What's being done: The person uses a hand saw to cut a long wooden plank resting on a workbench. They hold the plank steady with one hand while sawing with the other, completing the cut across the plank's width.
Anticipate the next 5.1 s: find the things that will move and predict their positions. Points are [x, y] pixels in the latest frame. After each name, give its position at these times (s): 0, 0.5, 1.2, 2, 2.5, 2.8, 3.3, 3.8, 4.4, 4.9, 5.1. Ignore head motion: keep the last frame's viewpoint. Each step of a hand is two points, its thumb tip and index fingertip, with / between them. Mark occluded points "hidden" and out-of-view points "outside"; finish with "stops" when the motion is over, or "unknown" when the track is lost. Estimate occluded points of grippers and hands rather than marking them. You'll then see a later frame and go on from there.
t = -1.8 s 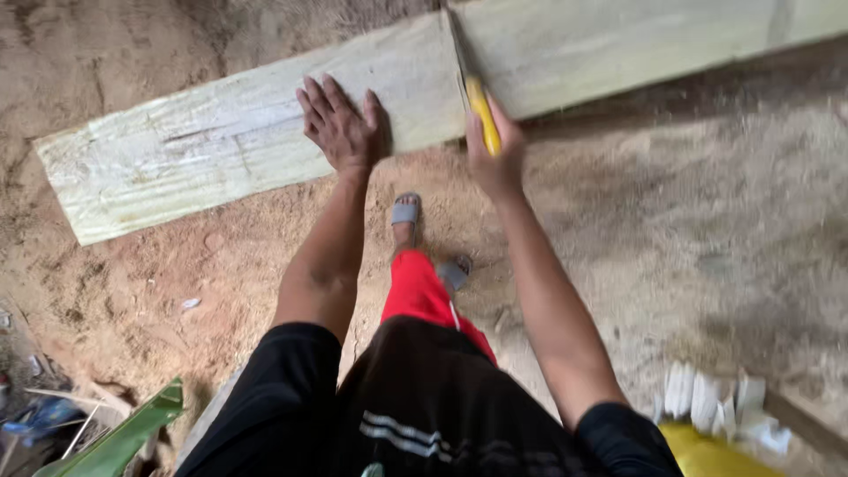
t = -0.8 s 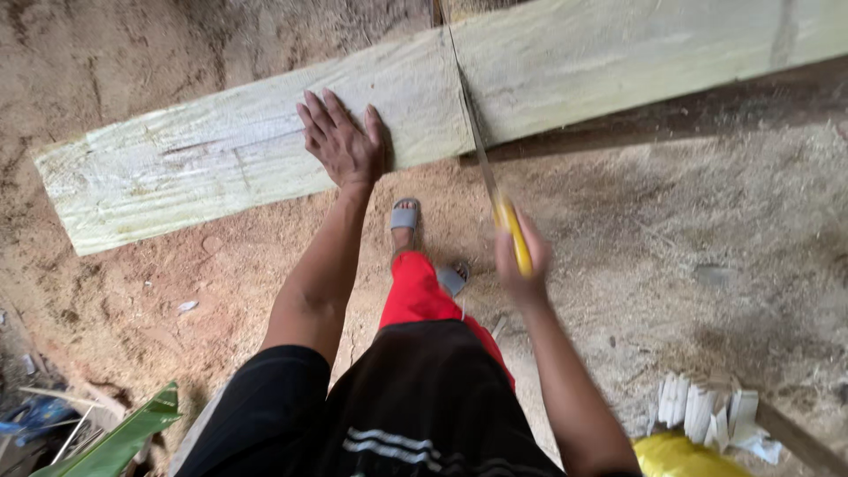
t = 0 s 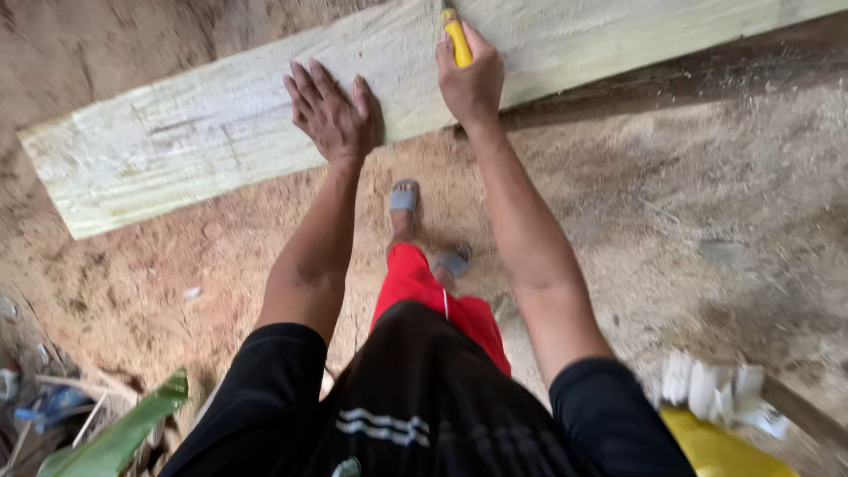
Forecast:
hand saw with yellow handle: [449, 19] [469, 83] [463, 55] [457, 36] [464, 57] [492, 186] [460, 43] [458, 44] [464, 58] [504, 217] [454, 19]
right hand: [452, 66]/[455, 50] [475, 138]/[478, 112] [466, 108]/[461, 101] [458, 81]/[459, 67] [469, 110]/[468, 89] [498, 239]/[505, 208] [458, 94]/[462, 75] [462, 94]/[462, 77] [467, 110]/[470, 91] [519, 277]/[525, 246] [456, 67]/[456, 65]

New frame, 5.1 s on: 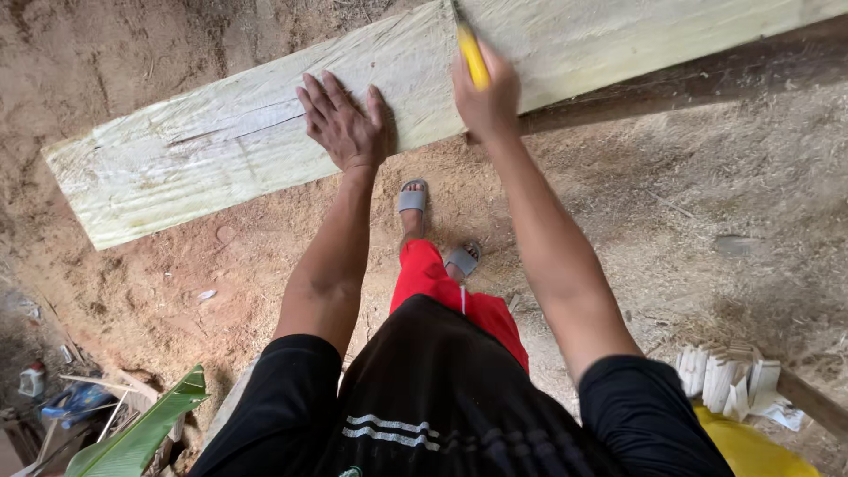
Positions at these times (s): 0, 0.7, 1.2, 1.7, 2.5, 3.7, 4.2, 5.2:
hand saw with yellow handle: [462, 27] [460, 14] [499, 151] [519, 233] [501, 154] [532, 251] [511, 174] [477, 25]
right hand: [465, 75]/[465, 72] [464, 60]/[468, 38] [508, 195]/[508, 175] [530, 293]/[538, 261] [509, 205]/[517, 175] [548, 306]/[556, 273] [520, 226]/[527, 195] [479, 79]/[484, 53]

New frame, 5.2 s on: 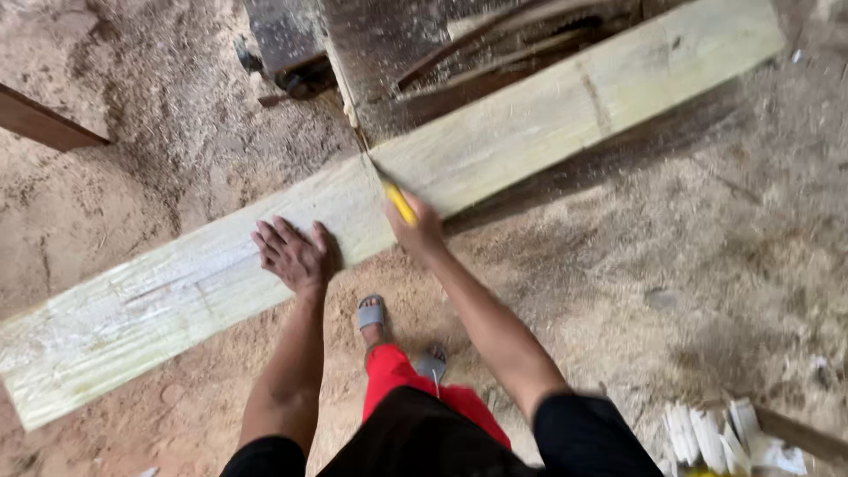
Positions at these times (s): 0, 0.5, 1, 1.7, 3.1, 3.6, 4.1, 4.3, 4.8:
hand saw with yellow handle: [382, 178] [448, 296] [456, 316] [463, 333] [365, 176] [373, 181] [397, 219] [453, 324] [388, 205]
left hand: [316, 226]/[272, 218] [315, 227]/[270, 219] [317, 227]/[272, 219] [315, 226]/[268, 221] [328, 251]/[283, 242] [330, 253]/[284, 244] [314, 234]/[272, 227] stops
right hand: [390, 212]/[391, 194] [462, 336]/[463, 307] [472, 366]/[474, 337] [487, 391]/[492, 362] [384, 205]/[389, 194] [393, 209]/[396, 201] [410, 249]/[407, 234] [484, 382]/[481, 354] [398, 231]/[397, 217]

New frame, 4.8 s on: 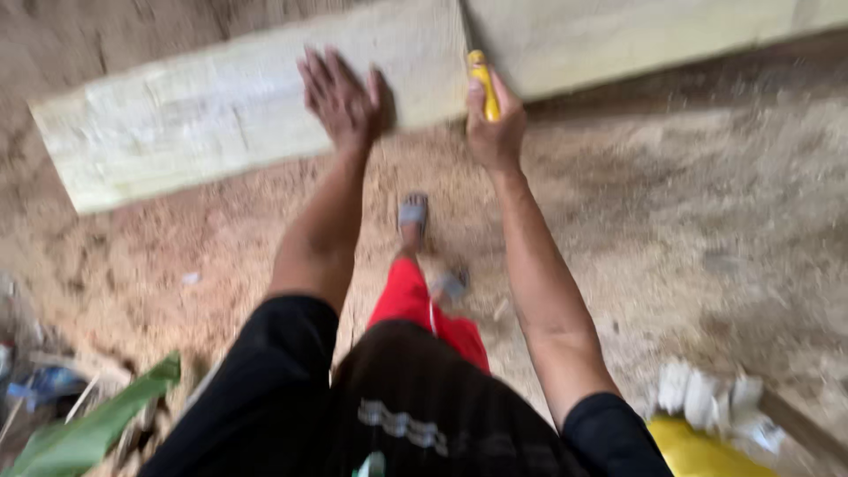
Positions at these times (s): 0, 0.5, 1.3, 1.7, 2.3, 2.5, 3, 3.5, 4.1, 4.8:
hand saw with yellow handle: [473, 53] [477, 56] [477, 55] [492, 147] [501, 196] [471, 34] [492, 141] [512, 240] [509, 238] [506, 223]
right hand: [477, 92]/[479, 75] [488, 114]/[487, 98] [482, 102]/[478, 92] [514, 202]/[510, 186] [524, 269]/[524, 241] [479, 79]/[476, 87] [509, 192]/[503, 171] [533, 301]/[535, 274] [529, 301]/[531, 272] [524, 289]/[523, 261]

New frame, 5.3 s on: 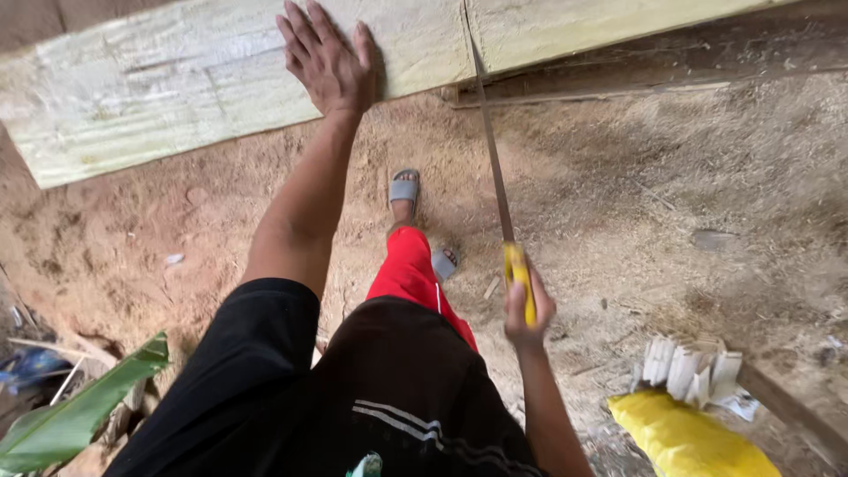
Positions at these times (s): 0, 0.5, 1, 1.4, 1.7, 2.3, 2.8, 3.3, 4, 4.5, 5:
hand saw with yellow handle: [501, 199] [483, 76] outside [504, 198] outside outside outside outside outside outside outside
left hand: [359, 29]/[306, 2] [358, 26]/outside [359, 22]/outside [361, 28]/[306, 3] [366, 21]/outside outside/[495, 465] outside [140, 13]/[209, 4] [186, 128]/[213, 86] [188, 132]/[219, 97] [265, 130]/[278, 151]
right hand: [517, 271]/[523, 240] [486, 136]/[486, 115] outside/[460, 20] [519, 272]/[526, 240] outside outside outside outside outside outside/[462, 6] outside

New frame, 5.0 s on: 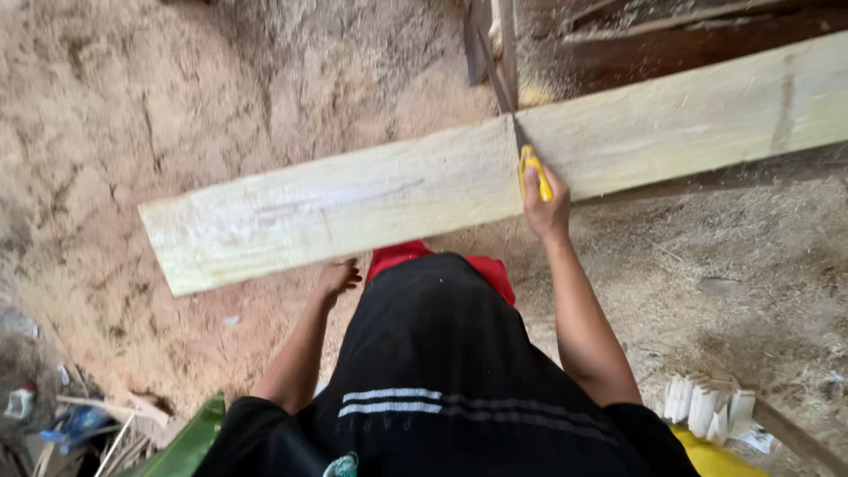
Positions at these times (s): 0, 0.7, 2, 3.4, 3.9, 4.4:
hand saw with yellow handle: [518, 133] [553, 333] [557, 318] [546, 291] [540, 278] [523, 156]
left hand: [357, 239]/[362, 251] [468, 192]/[477, 157] [478, 209]/[485, 156] [470, 182]/[481, 148] stops
right hand: [528, 167]/[526, 159] [566, 388]/[571, 363] [566, 363]/[570, 337] [559, 343]/[556, 322] [548, 324]/[551, 301] [521, 195]/[521, 193]

